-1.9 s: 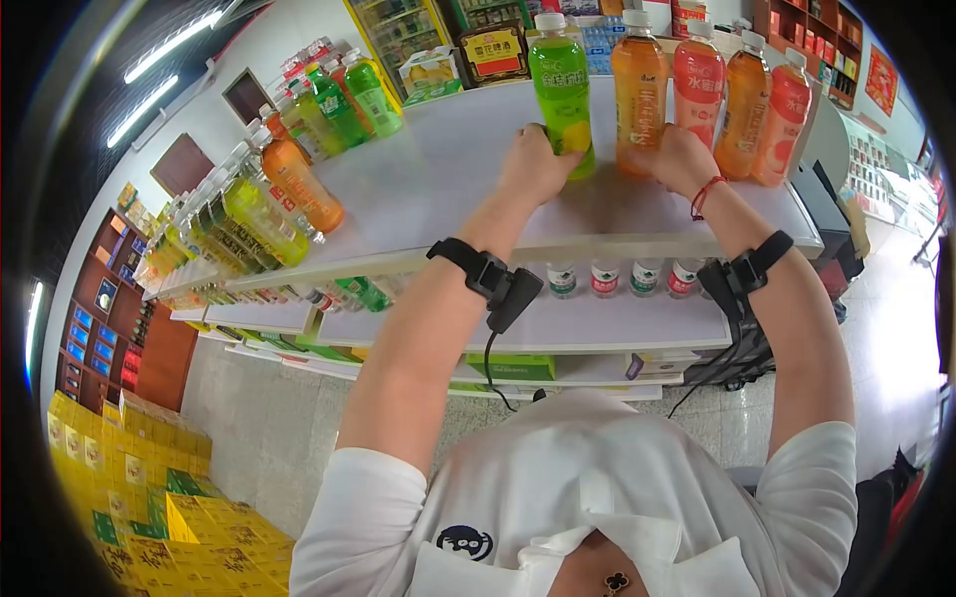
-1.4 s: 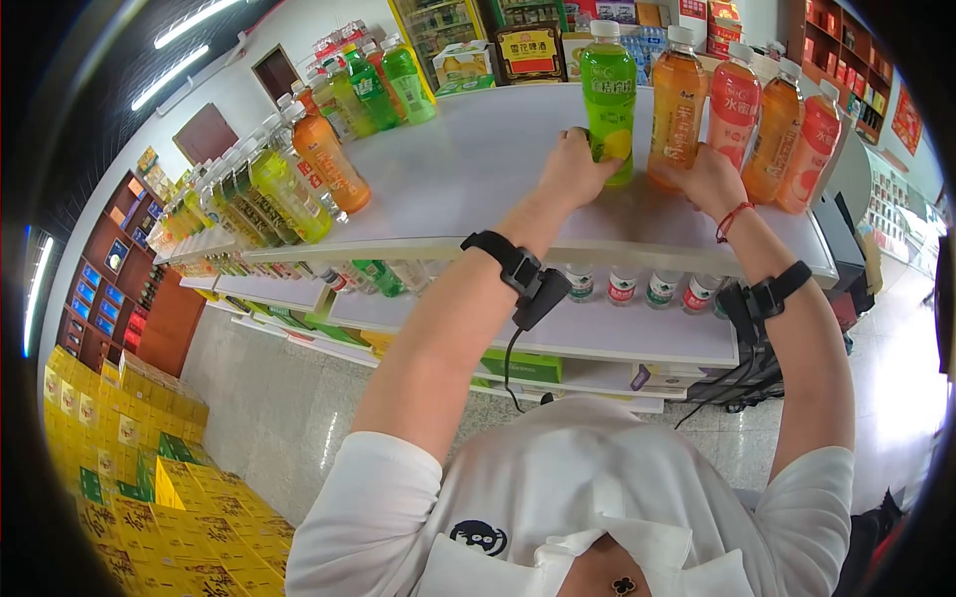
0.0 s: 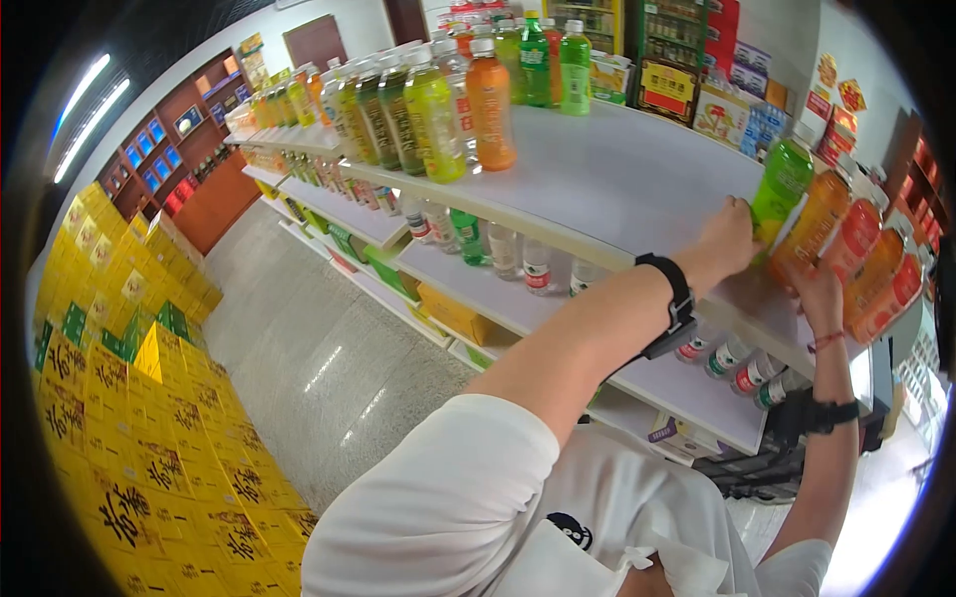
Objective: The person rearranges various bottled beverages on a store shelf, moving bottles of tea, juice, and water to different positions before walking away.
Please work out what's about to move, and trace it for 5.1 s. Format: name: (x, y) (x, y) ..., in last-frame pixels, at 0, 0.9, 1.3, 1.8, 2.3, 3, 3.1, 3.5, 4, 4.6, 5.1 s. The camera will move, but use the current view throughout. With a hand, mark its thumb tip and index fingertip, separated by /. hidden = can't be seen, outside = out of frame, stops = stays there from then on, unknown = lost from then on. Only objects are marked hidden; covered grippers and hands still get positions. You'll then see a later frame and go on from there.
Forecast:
orange drink bottle: (488, 107) (488, 107) (495, 107) (666, 154) (711, 171) (722, 168) stops
yellow tea bottle: (435, 119) (435, 119) (434, 112) (434, 112) (520, 120) (659, 139) (660, 137) stops
left hand: (759, 247)/(739, 214) (445, 156)/(404, 139) (457, 153)/(412, 136) (459, 146)/(417, 144) (539, 160)/(500, 147) (669, 182)/(637, 154) (669, 181)/(638, 152) (674, 184)/(645, 154) (674, 186)/(648, 154) (671, 191)/(645, 152) (462, 162)/(449, 137)
right hand: (786, 260)/(801, 271) (485, 145)/(527, 117) (480, 138)/(511, 126) (640, 185)/(668, 173) (687, 204)/(718, 195) (699, 203)/(732, 202) (700, 201)/(732, 203) (701, 197)/(731, 202) (700, 194)/(729, 200) (698, 192)/(719, 194) (564, 159)/(577, 141)

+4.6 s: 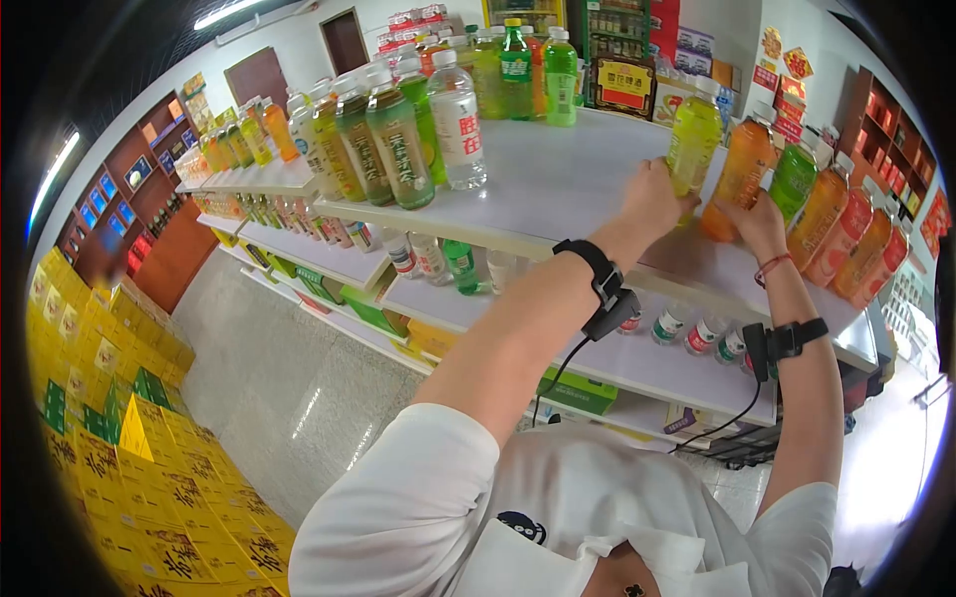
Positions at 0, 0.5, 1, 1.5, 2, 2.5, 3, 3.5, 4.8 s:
dark green tea bottle: (399, 143) (399, 143) (401, 139) (413, 136) (548, 146) (605, 141) (628, 136) (631, 136) (637, 137)
yellow tea bottle: (338, 145) (338, 145) (336, 147) (342, 137) (339, 138) (321, 142) (278, 166) (517, 138) (587, 126)
left hand: (694, 202)/(662, 164) (481, 190)/(460, 163) (352, 200)/(327, 183) (349, 170)/(321, 160) (355, 173)/(333, 172) (347, 169)/(324, 171) (304, 193)/(279, 192) (527, 190)/(498, 171) (598, 170)/(565, 147)
right hand: (719, 201)/(732, 199) (614, 185)/(618, 163) (388, 190)/(428, 168) (397, 188)/(439, 167) (514, 194)/(548, 172) (575, 184)/(617, 183) (599, 174)/(638, 178) (606, 178)/(648, 180) (620, 183)/(650, 183)

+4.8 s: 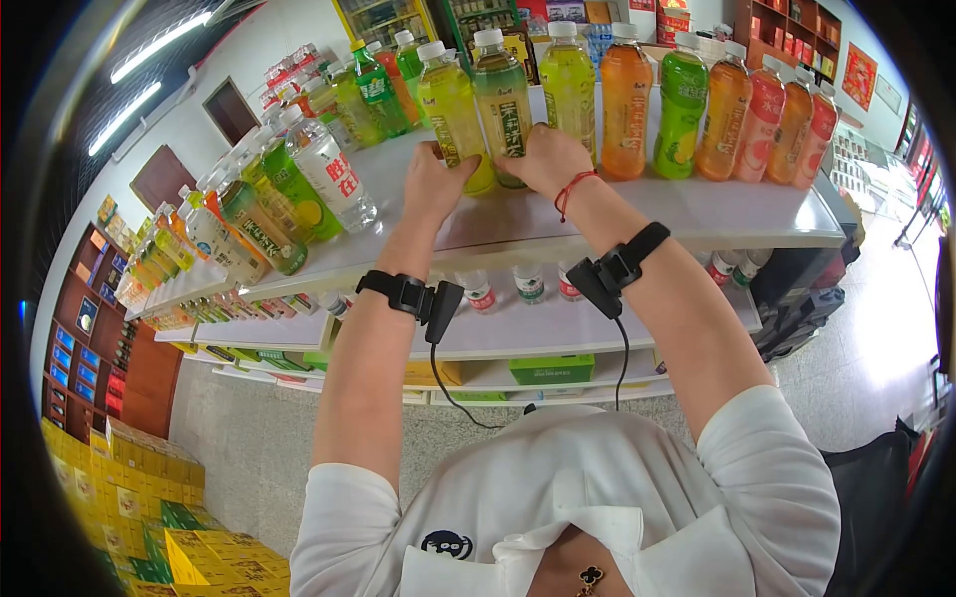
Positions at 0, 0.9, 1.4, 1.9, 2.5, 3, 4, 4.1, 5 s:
right hand: (500, 164)/(534, 151) (511, 169)/(541, 154) (612, 154)/(649, 151) (610, 162)/(643, 160) (617, 162)/(650, 165) (559, 161)/(599, 161) (567, 158)/(597, 170) (567, 158)/(597, 166) (575, 157)/(603, 160)

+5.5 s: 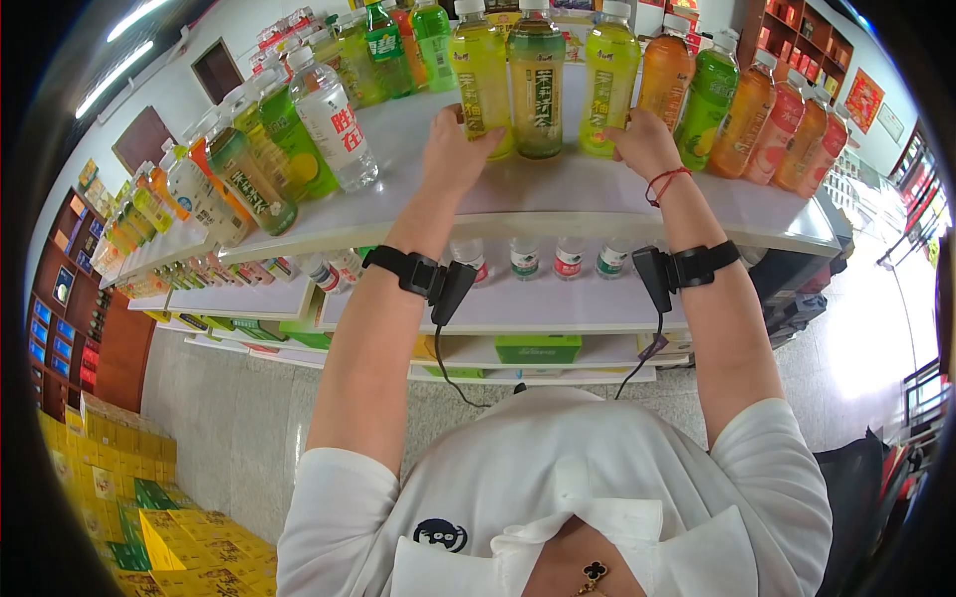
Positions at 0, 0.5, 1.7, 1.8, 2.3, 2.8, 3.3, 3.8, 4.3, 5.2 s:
right hand: (604, 130)/(619, 137) (611, 129)/(616, 131) (611, 128)/(618, 136) (609, 126)/(615, 135) (604, 124)/(620, 138) (607, 55)/(625, 40) (589, 141)/(577, 127) (594, 143)/(583, 127) (535, 152)/(527, 141) (551, 148)/(542, 138)

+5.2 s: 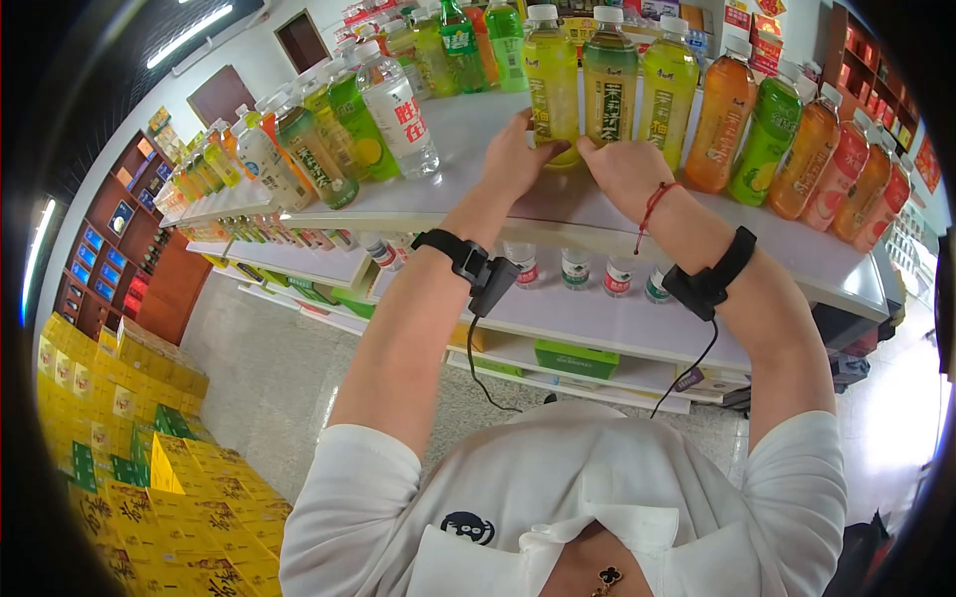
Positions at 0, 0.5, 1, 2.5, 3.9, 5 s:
dark green tea bottle: (314, 151) (314, 151) (314, 151) (400, 113) (502, 93) (503, 94)
clear water bottle with red lettering: (397, 113) (397, 113) (397, 113) (397, 113) (403, 107) (415, 104)
left hand: (563, 145)/(533, 112) (563, 147)/(529, 118) (567, 147)/(531, 122) (382, 193)/(369, 138) (415, 156)/(378, 153) (432, 157)/(396, 153)
right hand: (604, 163)/(597, 152) (607, 164)/(597, 151) (593, 162)/(590, 150) (382, 167)/(429, 140) (476, 141)/(526, 138) (486, 149)/(528, 143)

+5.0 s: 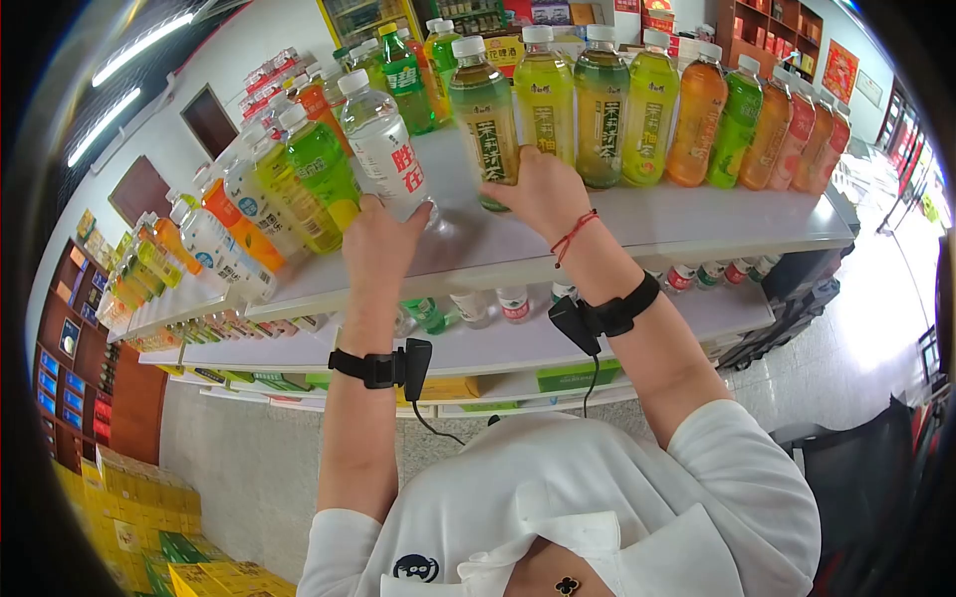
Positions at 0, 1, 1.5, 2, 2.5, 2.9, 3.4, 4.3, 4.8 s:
clear water bottle with red lettering: (385, 152) (427, 138) (428, 147) (412, 153) (413, 156) (417, 154) (415, 154) (417, 147) (416, 144)
amber tea bottle: (813, 143) (813, 143) (813, 143) (823, 148) (823, 148) (829, 151) stops
left hand: (424, 209)/(378, 212) (461, 206)/(413, 198) (476, 190)/(461, 208) (466, 201)/(460, 222) (467, 201)/(460, 221) (471, 201)/(462, 222) (474, 201)/(463, 218) (478, 202)/(468, 219) (482, 201)/(472, 221)
right hand: (486, 190)/(525, 175) (511, 197)/(543, 177) (768, 182)/(787, 175) (807, 184)/(818, 183) (800, 174)/(809, 178) (801, 174)/(809, 178) (831, 171)/(840, 173) (784, 168)/(795, 173) (787, 168)/(797, 169)

